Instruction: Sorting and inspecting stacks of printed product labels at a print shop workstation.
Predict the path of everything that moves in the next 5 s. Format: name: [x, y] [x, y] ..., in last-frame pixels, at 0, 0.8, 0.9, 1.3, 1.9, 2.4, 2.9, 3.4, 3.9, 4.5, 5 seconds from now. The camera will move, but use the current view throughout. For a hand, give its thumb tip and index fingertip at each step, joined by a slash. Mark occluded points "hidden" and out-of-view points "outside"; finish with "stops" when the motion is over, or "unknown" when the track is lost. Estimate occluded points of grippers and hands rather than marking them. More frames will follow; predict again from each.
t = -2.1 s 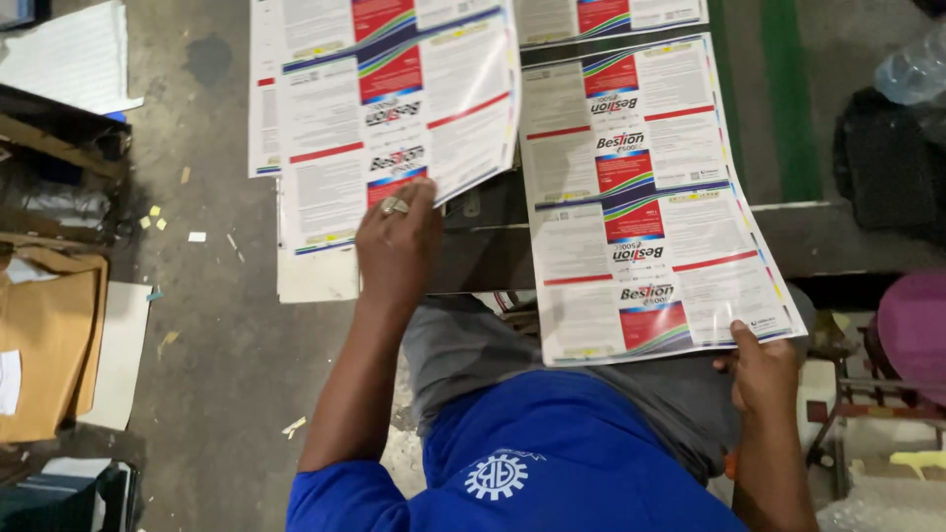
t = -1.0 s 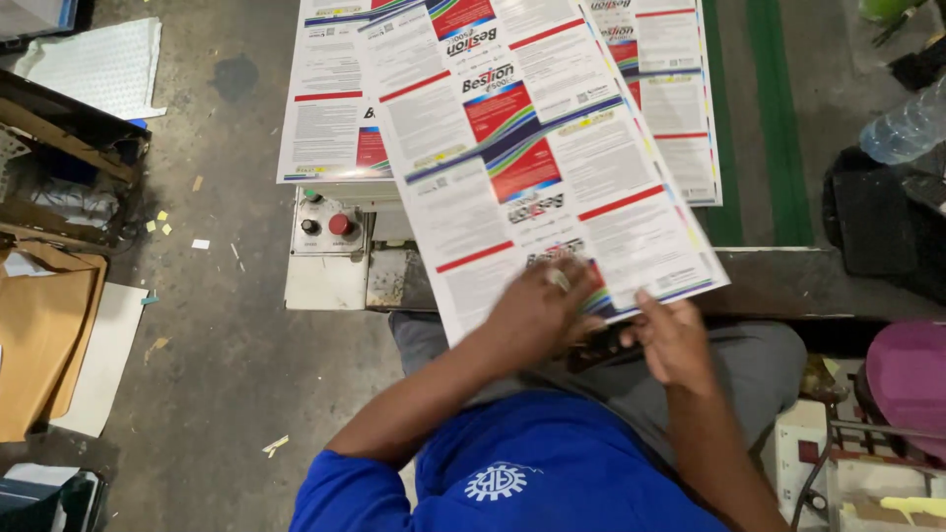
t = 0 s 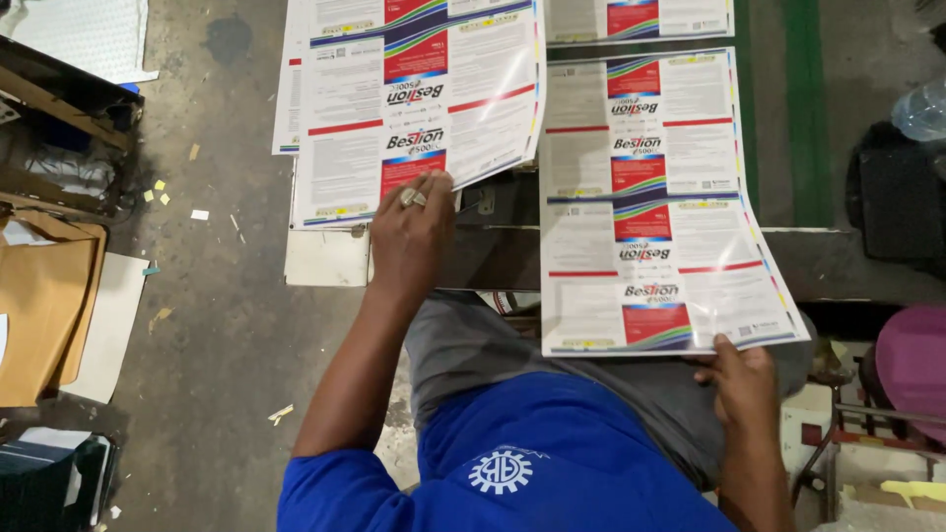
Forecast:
printed Bestion label sheet: [645, 199] [660, 72] [660, 72] [660, 72] [660, 72] hidden hidden hidden hidden hidden hidden
printed Bestion label sheet: [415, 66] [476, 136] [496, 147] [610, 166] [644, 198] [628, 155] outside outside outside hidden hidden
printed Bestion label sheet: hidden [308, 63] [308, 63] [308, 63] [411, 58] [412, 60] [415, 69] [524, 125] [659, 173] [629, 131] outside
printed Bestion label sheet: hidden hidden hidden hidden hidden hidden [265, 36] [265, 36] [377, 28] [391, 64] [439, 106]
left hand: [446, 195]/[445, 180] [588, 296]/[590, 273] [610, 311]/[603, 285] [469, 178]/[442, 130] [454, 191]/[452, 175] [464, 210]/[458, 196] [501, 244]/[496, 217] [545, 253]/[535, 216] [455, 191]/[427, 144] [462, 201]/[459, 186] [566, 276]/[565, 251]
right hand: [721, 337]/[715, 327] [618, 300]/[609, 272] [623, 287]/[609, 273] [722, 308]/[723, 296] [719, 331]/[718, 322] [698, 267]/[693, 257] [663, 247]/[663, 229] [664, 268]/[655, 258] [752, 331]/[752, 320] [706, 243]/[702, 233] [612, 290]/[603, 262]

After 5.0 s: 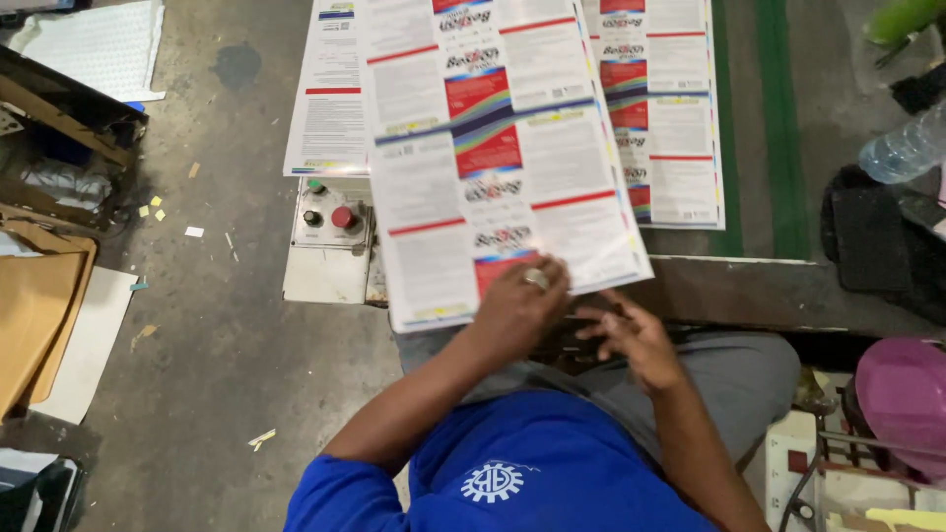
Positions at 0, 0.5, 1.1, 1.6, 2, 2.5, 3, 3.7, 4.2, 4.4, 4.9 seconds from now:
printed Bestion label sheet: [483, 129] [608, 169] [635, 220] [632, 153] [628, 112] [625, 42] outside outside hidden hidden hidden
printed Bestion label sheet: [328, 77] [328, 77] [424, 71] [432, 85] [426, 77] [421, 59] [517, 56] [651, 146] [644, 47] outside outside
printed Bestion label sheet: hidden hidden hidden hidden hidden hidden [341, 19] [420, 26] [425, 27] [438, 30] [585, 83]
left hand: [567, 300]/[567, 276] [500, 209]/[493, 172] [456, 194]/[455, 178] [467, 225]/[467, 206] [466, 231]/[464, 207] [460, 249]/[466, 224] [581, 294]/[580, 256] [454, 205]/[449, 175] [446, 201]/[447, 181] [485, 225]/[486, 197] [533, 243]/[531, 211]
right hand: [608, 318]/[599, 291] [713, 320]/[716, 309] [708, 351]/[704, 347] [686, 254]/[682, 246] [674, 213]/[670, 205] [661, 154]/[652, 157] [606, 265]/[591, 264] [716, 300]/[713, 291] [696, 187]/[689, 185] [642, 243]/[640, 229] [670, 269]/[667, 256]

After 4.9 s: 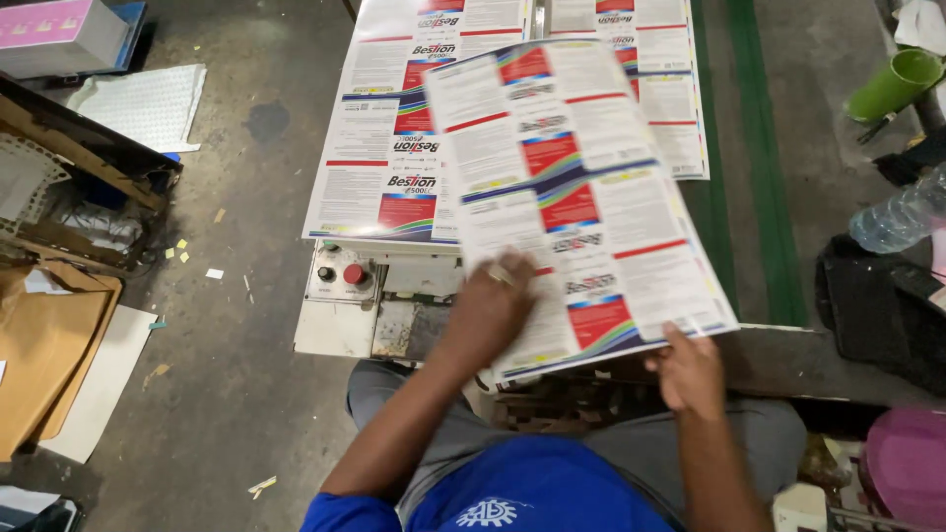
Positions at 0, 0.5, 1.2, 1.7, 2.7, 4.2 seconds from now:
printed Bestion label sheet: [563, 183] [634, 245] [627, 107] [627, 107] [627, 107] hidden
printed Bestion label sheet: [392, 100] [432, 118] [458, 146] [557, 194] [626, 222] [626, 137]
printed Bestion label sheet: hidden hidden [365, 125] [365, 125] [446, 147] [637, 279]
left hand: [531, 297]/[530, 267] [454, 260]/[451, 238] [508, 300]/[506, 277] [513, 278]/[499, 264] [467, 273]/[469, 257] [464, 258]/[460, 242]
right hand: [666, 325]/[663, 312] [712, 377]/[711, 368] [637, 330]/[635, 313] [683, 327]/[680, 314] [686, 328]/[682, 321] [724, 421]/[719, 417]

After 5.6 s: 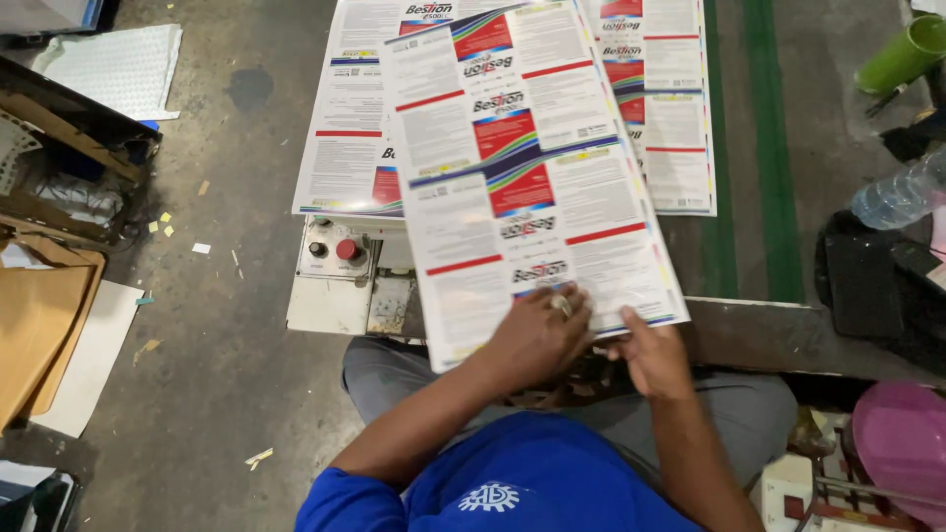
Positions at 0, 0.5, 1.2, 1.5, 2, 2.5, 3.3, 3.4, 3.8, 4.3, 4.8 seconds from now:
printed Bestion label sheet: [516, 167] [643, 227] [632, 203] [628, 149] [654, 23] [654, 23] [654, 23] [654, 23] hidden hidden hidden
printed Bestion label sheet: [352, 86] [423, 77] [438, 92] [434, 88] [462, 113] [571, 150] [632, 178] [628, 160] [661, 79] stops
printed Bestion label sheet: hidden hidden hidden hidden [329, 89] [329, 89] [432, 84] [429, 84] [434, 89] [535, 162] [657, 230]
printed Bestion label sheet: hidden hidden hidden hidden hidden hidden hidden hidden hidden [356, 71] [432, 76]
left hand: [588, 336]/[586, 304] [484, 240]/[460, 194] [475, 241]/[475, 228] [467, 249]/[473, 227] [516, 287]/[524, 264] [526, 274]/[525, 245] [456, 236]/[457, 211] [456, 238]/[456, 211] [455, 247]/[462, 222] [571, 315]/[564, 271] [467, 241]/[450, 201]
right hand: [623, 312]/[618, 295] [716, 376]/[716, 369] [691, 319]/[686, 311] [687, 246]/[682, 241] [618, 294]/[608, 279] [679, 310]/[674, 300] [707, 319]/[700, 310] [702, 287]/[695, 279] [672, 264]/[669, 263] [636, 307]/[634, 290] [721, 366]/[722, 358]

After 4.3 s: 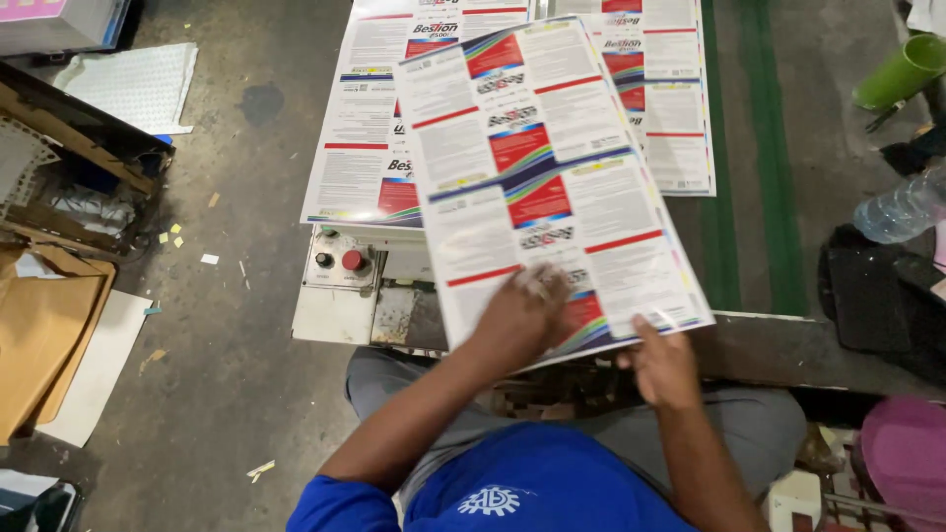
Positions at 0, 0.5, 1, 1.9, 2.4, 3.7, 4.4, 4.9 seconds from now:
printed Bestion label sheet: [532, 177] [655, 243] [633, 193] [690, 89] [690, 89] hidden hidden hidden
printed Bestion label sheet: [362, 92] [434, 96] [445, 106] [607, 198] [656, 259] [659, 143] [659, 143] hidden
printed Bestion label sheet: hidden hidden hidden [408, 87] [442, 105] [563, 199] [645, 273] [625, 221]
printed Bestion label sheet: hidden hidden hidden hidden hidden [379, 117] [435, 130] [438, 142]
left hand: [569, 326]/[562, 283] [468, 253]/[451, 215] [467, 248]/[468, 235] [507, 252]/[506, 227] [463, 240]/[464, 220] [529, 287]/[525, 252] [452, 206]/[449, 187] [454, 216]/[453, 200]
right hand: [635, 319]/[633, 303] [723, 380]/[723, 372] [682, 296]/[676, 291] [715, 338]/[709, 328] [730, 399]/[728, 390] [675, 346]/[669, 337] [726, 412]/[723, 401] [697, 322]/[698, 313]

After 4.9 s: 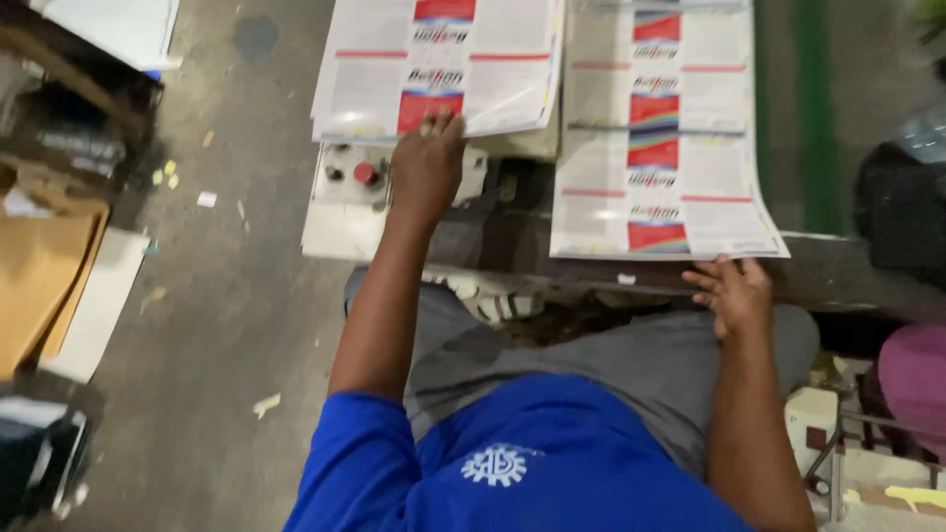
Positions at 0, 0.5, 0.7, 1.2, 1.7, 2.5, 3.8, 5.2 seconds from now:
printed Bestion label sheet: [439, 47] [466, 116] [487, 97] [567, 75] [691, 153] [667, 49] outside hidden
printed Bestion label sheet: hidden hidden hidden outside outside outside [682, 155] outside
printed Bestion label sheet: hidden hidden hidden hidden hidden hidden outside [659, 133]
left hand: [460, 139]/[459, 120] [461, 111]/[460, 109] [513, 160]/[519, 134] [580, 239]/[580, 203] [472, 143]/[442, 85] [452, 180]/[466, 147] [456, 157]/[459, 127] [488, 158]/[451, 95]
right hand: [725, 252]/[726, 243] [643, 259]/[642, 238] [601, 256]/[591, 236] [650, 246]/[649, 228] [746, 312]/[750, 302] [710, 155]/[703, 154] [734, 301]/[733, 296] [744, 297]/[744, 285]

